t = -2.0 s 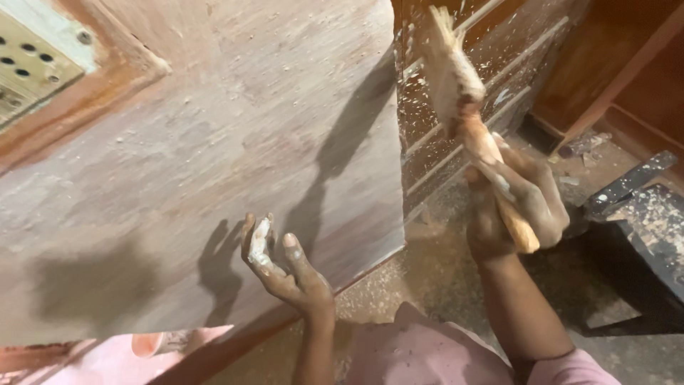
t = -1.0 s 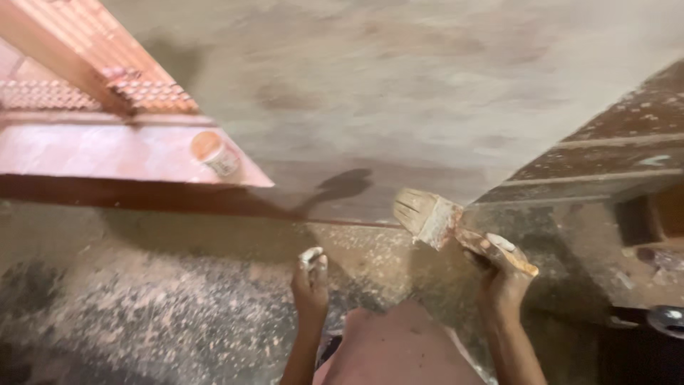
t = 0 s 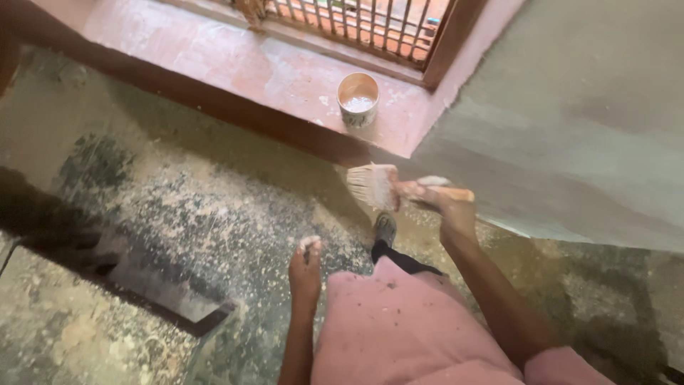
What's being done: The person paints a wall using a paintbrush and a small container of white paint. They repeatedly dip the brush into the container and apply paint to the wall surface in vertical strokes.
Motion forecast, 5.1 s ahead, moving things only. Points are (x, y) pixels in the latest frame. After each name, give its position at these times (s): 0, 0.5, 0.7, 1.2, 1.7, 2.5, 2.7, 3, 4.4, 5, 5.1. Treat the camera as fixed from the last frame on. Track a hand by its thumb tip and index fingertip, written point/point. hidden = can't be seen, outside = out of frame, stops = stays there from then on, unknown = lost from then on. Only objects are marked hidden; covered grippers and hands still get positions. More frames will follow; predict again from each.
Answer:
wide paintbrush with wooden handle: (404, 189) (383, 143) (375, 119) (352, 75) (347, 77) (361, 65) (345, 78) (345, 114) (423, 174) (589, 255) (626, 277)
left hand: (316, 246)/(317, 242) (321, 183)/(320, 181) (321, 146)/(320, 146) (319, 97)/(319, 100) (319, 96)/(320, 101) (321, 101)/(321, 106) (320, 105)/(320, 112) (319, 105)/(319, 112) (344, 152)/(347, 149) (442, 197)/(445, 192) (469, 205)/(472, 199)
right hand: (423, 194)/(419, 190) (395, 147)/(395, 139) (387, 124)/(391, 117) (355, 86)/(366, 81) (346, 83)/(355, 75) (357, 67)/(366, 66) (336, 97)/(338, 87) (335, 140)/(332, 121) (440, 201)/(441, 191) (604, 302)/(607, 289) (644, 327)/(644, 312)

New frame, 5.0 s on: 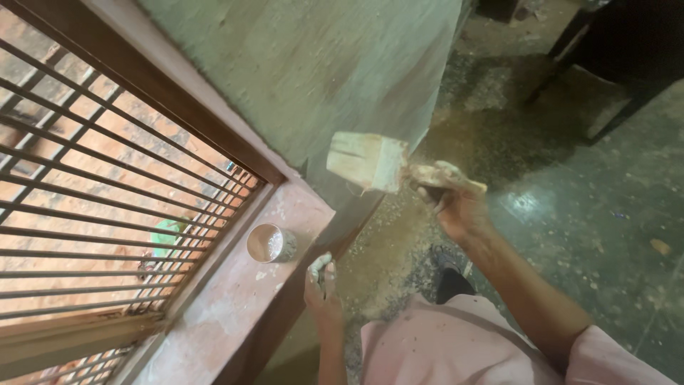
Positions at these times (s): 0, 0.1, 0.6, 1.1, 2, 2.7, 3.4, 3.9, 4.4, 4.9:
wide paintbrush with wooden handle: (406, 171) (427, 156) (481, 127) (459, 137) (383, 181) (380, 182) (434, 142) (416, 155) (465, 97) (424, 136)
left hand: (328, 266)/(326, 258) (339, 249)/(337, 242) (401, 181)/(387, 173) (404, 169)/(385, 163) (301, 262)/(285, 253) (304, 265)/(288, 257) (372, 200)/(354, 193) (386, 187)/(368, 180) (369, 193)/(351, 186) (338, 211)/(317, 205)
right hand: (445, 177)/(438, 165) (468, 163)/(459, 151) (516, 127)/(508, 122) (478, 140)/(472, 136) (392, 203)/(396, 198) (392, 205)/(392, 200) (448, 161)/(452, 160) (438, 175)/(438, 167) (469, 127)/(472, 123) (429, 156)/(432, 153)

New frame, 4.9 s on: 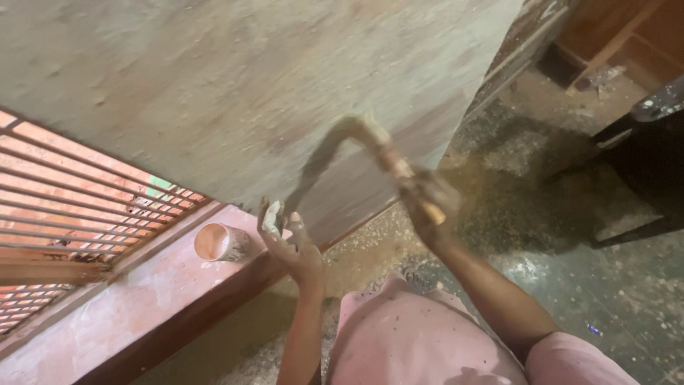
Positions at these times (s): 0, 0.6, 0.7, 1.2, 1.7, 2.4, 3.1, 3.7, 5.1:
wide paintbrush with wooden handle: (393, 163) (316, 210) (359, 169) (348, 200) (433, 150) (484, 128) (536, 94) (501, 113) (326, 247)
left hand: (294, 216)/(275, 206) (276, 232)/(253, 217) (282, 234)/(261, 219) (319, 219)/(302, 208) (357, 201)/(342, 191) (385, 190)/(374, 178) (407, 178)/(391, 162) (408, 176)/(394, 162) (279, 270)/(259, 262)
right hand: (395, 184)/(398, 181) (342, 220)/(345, 215) (369, 196)/(376, 195) (376, 224)/(373, 210) (434, 178)/(438, 174) (478, 151)/(484, 147) (529, 116)/(532, 111) (503, 136)/(505, 135) (346, 263)/(342, 256)

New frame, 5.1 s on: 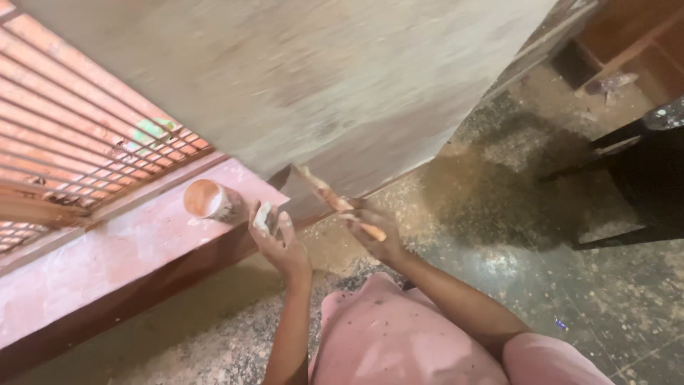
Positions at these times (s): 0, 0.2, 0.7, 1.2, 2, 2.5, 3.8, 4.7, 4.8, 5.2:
wide paintbrush with wooden handle: (336, 201) (335, 212) (269, 233) (173, 216) (172, 195) (162, 208) (157, 188) (259, 213) (275, 216) (325, 219)
small round paint container: (214, 202) (214, 202) (214, 202) (214, 202) (204, 208) (202, 205) (196, 202) (235, 201) stops
left hand: (286, 216)/(268, 204) (257, 256)/(238, 245) (244, 293)/(241, 288) (191, 282)/(191, 280) (184, 222)/(187, 235) (183, 219)/(183, 229) (174, 211)/(182, 224) (207, 215)/(213, 226) (217, 221)/(222, 229) (247, 242)/(249, 244)
right hand: (353, 220)/(350, 212) (353, 220)/(347, 214) (281, 229)/(282, 226) (182, 218)/(185, 211) (174, 195)/(182, 194) (164, 213)/(175, 205) (155, 195)/(164, 188) (272, 213)/(272, 209) (290, 215)/(291, 211) (345, 228)/(340, 220)

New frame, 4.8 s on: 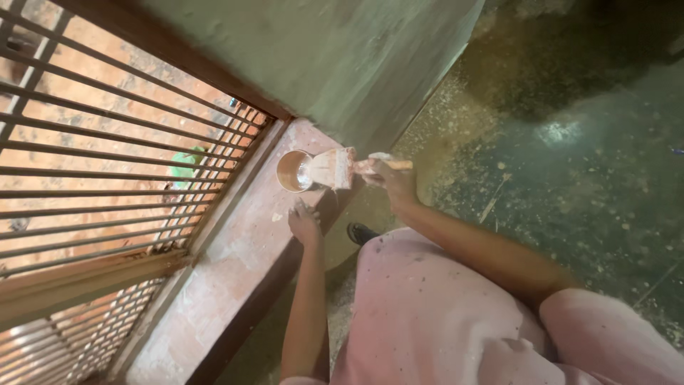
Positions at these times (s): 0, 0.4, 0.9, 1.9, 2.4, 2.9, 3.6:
wide paintbrush with wooden handle: (357, 168) (410, 151) (485, 98) (578, 1) (563, 6) outside outside
left hand: (299, 199)/(305, 204) (337, 207)/(338, 208) (339, 171)/(342, 167) (425, 111)/(411, 101) (421, 100)/(405, 90) (440, 94)/(428, 85) (492, 67)/(482, 58)
right hand: (373, 160)/(370, 156) (437, 152)/(425, 146) (515, 116)/(514, 100) (655, 1)/outside (642, 4)/outside outside outside

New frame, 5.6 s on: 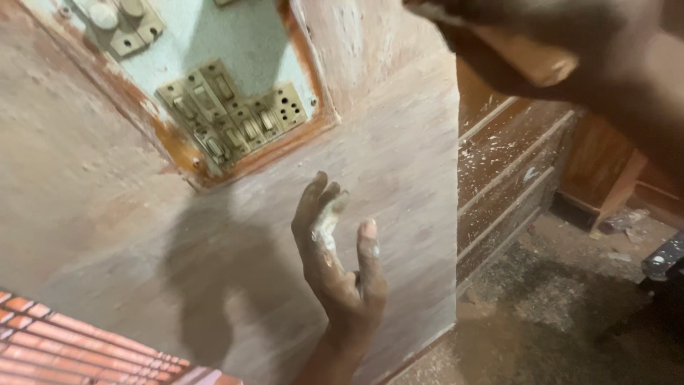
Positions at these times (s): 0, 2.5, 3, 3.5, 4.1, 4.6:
wide paintbrush with wooden handle: (502, 41) hidden (583, 56) (584, 41) (585, 23) (441, 120)
left hand: (363, 221)/(337, 196) (464, 107)/(444, 80) (459, 105)/(441, 84) (458, 118)/(439, 101) (428, 142)/(404, 123) (390, 173)/(363, 163)

